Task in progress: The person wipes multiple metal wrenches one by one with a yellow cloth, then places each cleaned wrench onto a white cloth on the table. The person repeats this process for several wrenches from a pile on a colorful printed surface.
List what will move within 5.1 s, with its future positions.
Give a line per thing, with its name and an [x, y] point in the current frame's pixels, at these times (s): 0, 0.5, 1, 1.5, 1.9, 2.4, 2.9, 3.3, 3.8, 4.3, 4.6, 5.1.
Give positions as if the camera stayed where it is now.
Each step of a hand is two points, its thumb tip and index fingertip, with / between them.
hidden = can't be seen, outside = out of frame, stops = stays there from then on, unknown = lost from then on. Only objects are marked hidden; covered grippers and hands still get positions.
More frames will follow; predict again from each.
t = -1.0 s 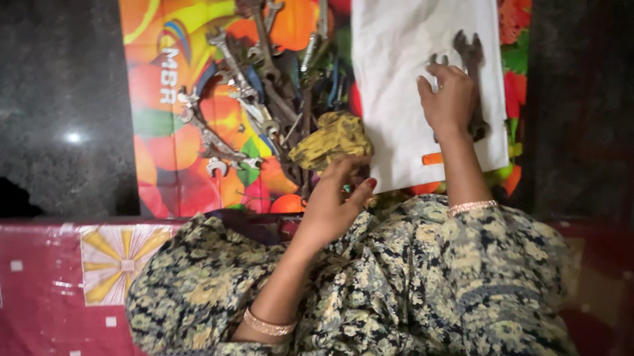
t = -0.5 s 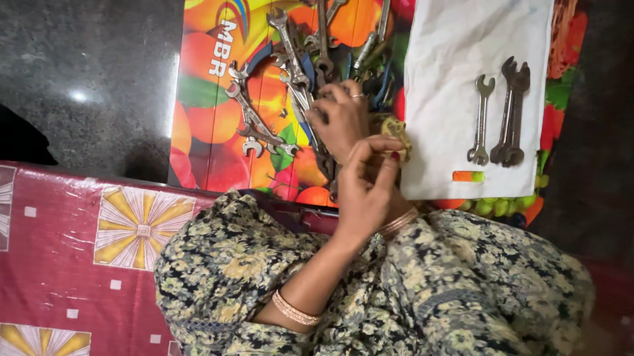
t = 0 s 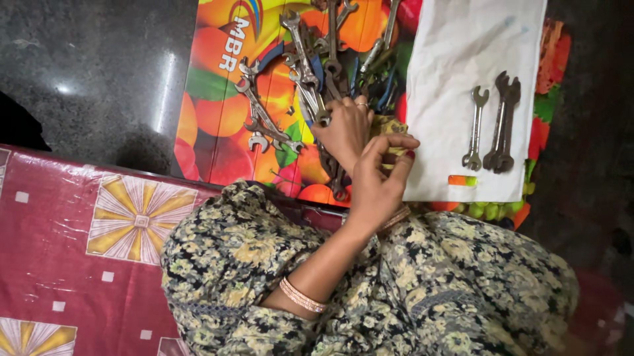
yellow cloth: [390, 133] [390, 133] [385, 153] [377, 155] [374, 158] [378, 157] [378, 157] [379, 159] [414, 165] [453, 156] [451, 175] [435, 155]
dull brass-toned wrench: hidden [334, 126] [344, 121] [341, 99] stops
dark steel open-ended wrench: [260, 110] [260, 110] [260, 110] [260, 110] [249, 98] [270, 101] [267, 96] [264, 92] [336, 143] [405, 169] stops
left hand: [408, 155]/[412, 146] [357, 144]/[321, 120] [361, 153]/[345, 118] [295, 108]/[274, 90] [256, 104]/[237, 101] [267, 96]/[259, 97] [279, 116]/[258, 113] [269, 104]/[249, 102] [341, 150]/[335, 140] [395, 184]/[392, 176] [397, 186]/[389, 177] [392, 186]/[387, 178]
right hand: [311, 118]/[325, 105] [367, 141]/[359, 143] [405, 155]/[403, 148] [397, 155]/[397, 149] [398, 153]/[399, 147] [401, 157]/[412, 134] [395, 158]/[404, 137] [403, 158]/[405, 146] [453, 156]/[447, 149] [480, 142]/[484, 133] [481, 135]/[489, 129] [472, 146]/[475, 132]

